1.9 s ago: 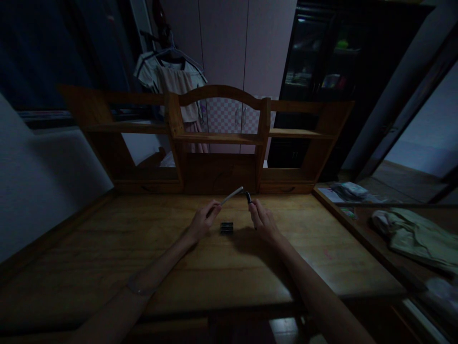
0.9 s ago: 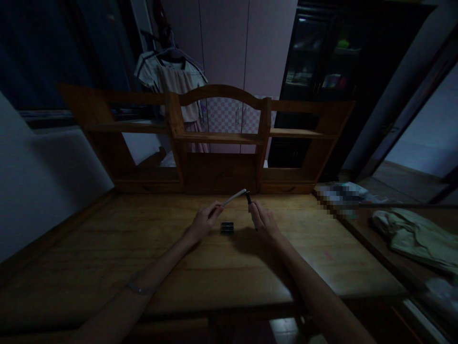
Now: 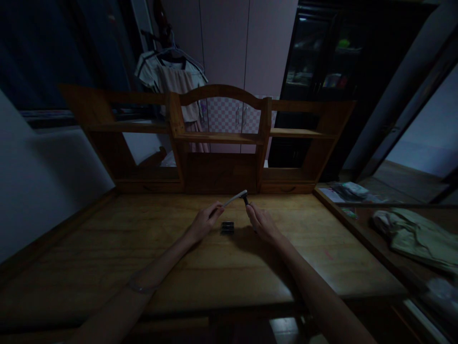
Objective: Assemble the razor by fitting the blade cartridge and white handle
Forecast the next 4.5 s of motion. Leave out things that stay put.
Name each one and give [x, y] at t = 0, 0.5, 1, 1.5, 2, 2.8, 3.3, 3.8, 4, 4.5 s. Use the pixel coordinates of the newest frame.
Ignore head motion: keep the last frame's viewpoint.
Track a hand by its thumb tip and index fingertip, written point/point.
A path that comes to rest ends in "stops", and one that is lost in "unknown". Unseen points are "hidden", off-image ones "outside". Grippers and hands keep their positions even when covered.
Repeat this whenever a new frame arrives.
white and black razor handle: [250, 211] [251, 211] [252, 210] [253, 210] [252, 211] [252, 207] [252, 205] stops

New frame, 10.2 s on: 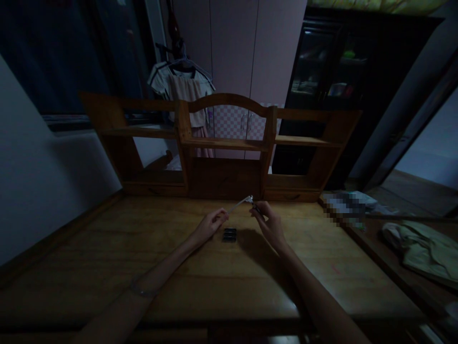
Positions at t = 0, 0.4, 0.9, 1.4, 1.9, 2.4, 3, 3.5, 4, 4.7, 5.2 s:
white toothbrush with dark bristles: [233, 208] [225, 201] [230, 205] [228, 207] [229, 207] [231, 209] [231, 209] [230, 208] [230, 209] [229, 206] [232, 210]
white and black razor handle: [256, 208] [253, 218] [257, 219] [254, 222] stops
right hand: [254, 212]/[254, 210] [253, 211]/[249, 213] [257, 209]/[249, 216] stops

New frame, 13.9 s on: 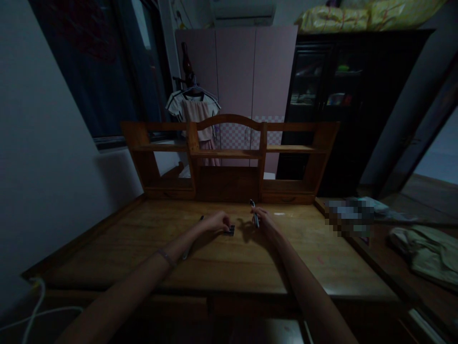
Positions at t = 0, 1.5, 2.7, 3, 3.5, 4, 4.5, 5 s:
white and black razor handle: [255, 215] [251, 211] [242, 217] stops
black razor blade cartridge: [230, 227] [231, 210] [233, 216] stops
left hand: [228, 230]/[230, 228] [230, 212]/[230, 212] [229, 216]/[235, 211] stops
right hand: [254, 209]/[252, 213] [248, 210]/[250, 211] [238, 215]/[244, 225] stops

